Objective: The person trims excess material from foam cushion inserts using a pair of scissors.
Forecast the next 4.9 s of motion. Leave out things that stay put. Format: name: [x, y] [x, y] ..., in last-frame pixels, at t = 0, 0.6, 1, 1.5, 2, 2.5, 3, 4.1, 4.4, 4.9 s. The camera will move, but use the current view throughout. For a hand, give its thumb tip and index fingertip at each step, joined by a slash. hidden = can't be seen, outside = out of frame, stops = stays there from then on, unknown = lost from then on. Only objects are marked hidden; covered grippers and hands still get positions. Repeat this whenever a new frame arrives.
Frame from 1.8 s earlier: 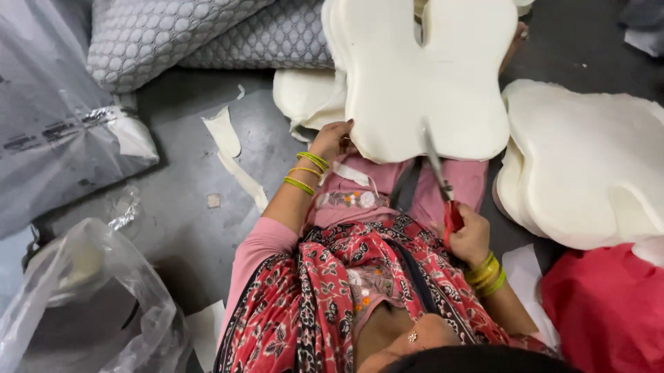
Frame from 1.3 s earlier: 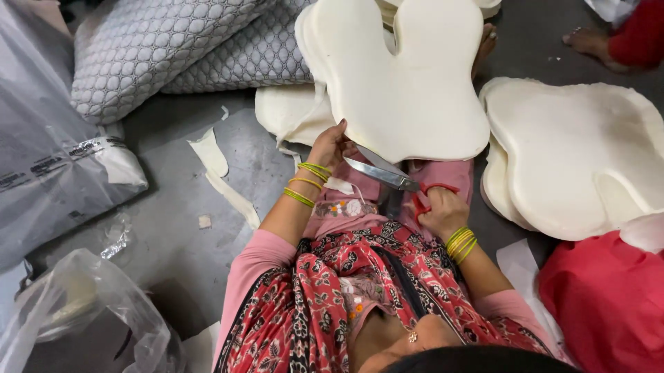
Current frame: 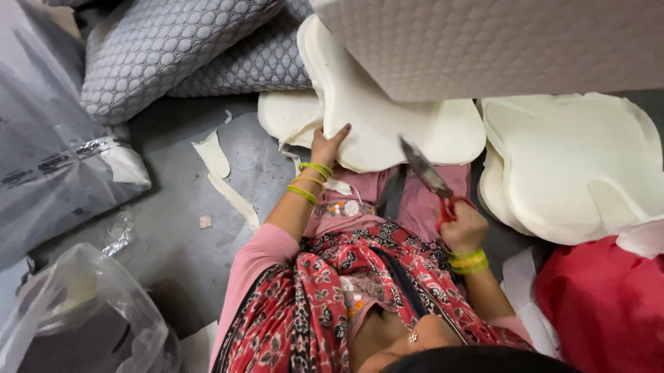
red-handled scissors: [440, 189] [465, 212] [424, 214] [422, 211] [406, 232] [422, 235] [451, 211] [463, 203] [461, 200] [457, 194]
white U-notched foam cushion insert: [394, 112] [405, 146] [404, 135] [403, 132] [404, 133] [401, 129] [402, 115] [405, 111] stops
left hand: [347, 127]/[337, 131] [399, 219]/[397, 212] [317, 153]/[312, 161] [354, 166]/[339, 150] [351, 169]/[342, 155] [362, 163]/[363, 153] [383, 154]/[360, 111] [394, 152]/[366, 108] stops
right hand: [439, 203]/[452, 213] [446, 244]/[468, 235] [433, 250]/[440, 244] [435, 238]/[438, 242] [427, 254]/[416, 258] [437, 265]/[430, 267] [444, 246]/[474, 238] [461, 231]/[488, 234] [453, 232]/[486, 225] [454, 224]/[483, 220]

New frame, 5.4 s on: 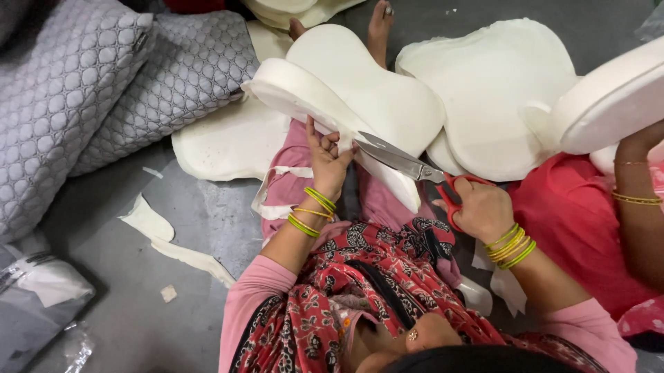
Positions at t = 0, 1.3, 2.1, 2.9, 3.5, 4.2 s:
red-handled scissors: [426, 172] [416, 170] [393, 194] [376, 211] [373, 207] [363, 206]
white U-notched foam cushion insert: [353, 102] [335, 126] [340, 129] [335, 135] stops
left hand: [352, 153]/[309, 118] [286, 195]/[267, 183] [312, 199]/[311, 195] [279, 167]/[271, 168] [298, 191]/[280, 171] [298, 194]/[280, 175]
right hand: [437, 200]/[461, 193] [411, 203]/[425, 206] [393, 225]/[400, 221] [395, 238]/[396, 232] [394, 229]/[401, 231] [386, 221]/[396, 226]

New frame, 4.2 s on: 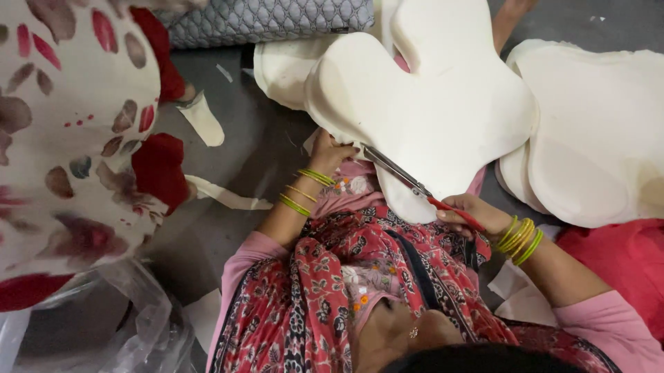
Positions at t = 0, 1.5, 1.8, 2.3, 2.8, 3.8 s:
red-handled scissors: [419, 190] [406, 178] [401, 174] [400, 170] [387, 164] [362, 157]
left hand: [355, 149]/[345, 124] [348, 151]/[345, 150] [348, 152]/[348, 150] [342, 138]/[339, 144] [338, 142]/[338, 145] [338, 143]/[339, 145]
right hand: [437, 214]/[443, 223] [424, 199]/[432, 206] [417, 196]/[423, 201] [415, 192]/[422, 198] [402, 184]/[409, 190] [375, 179]/[380, 189]

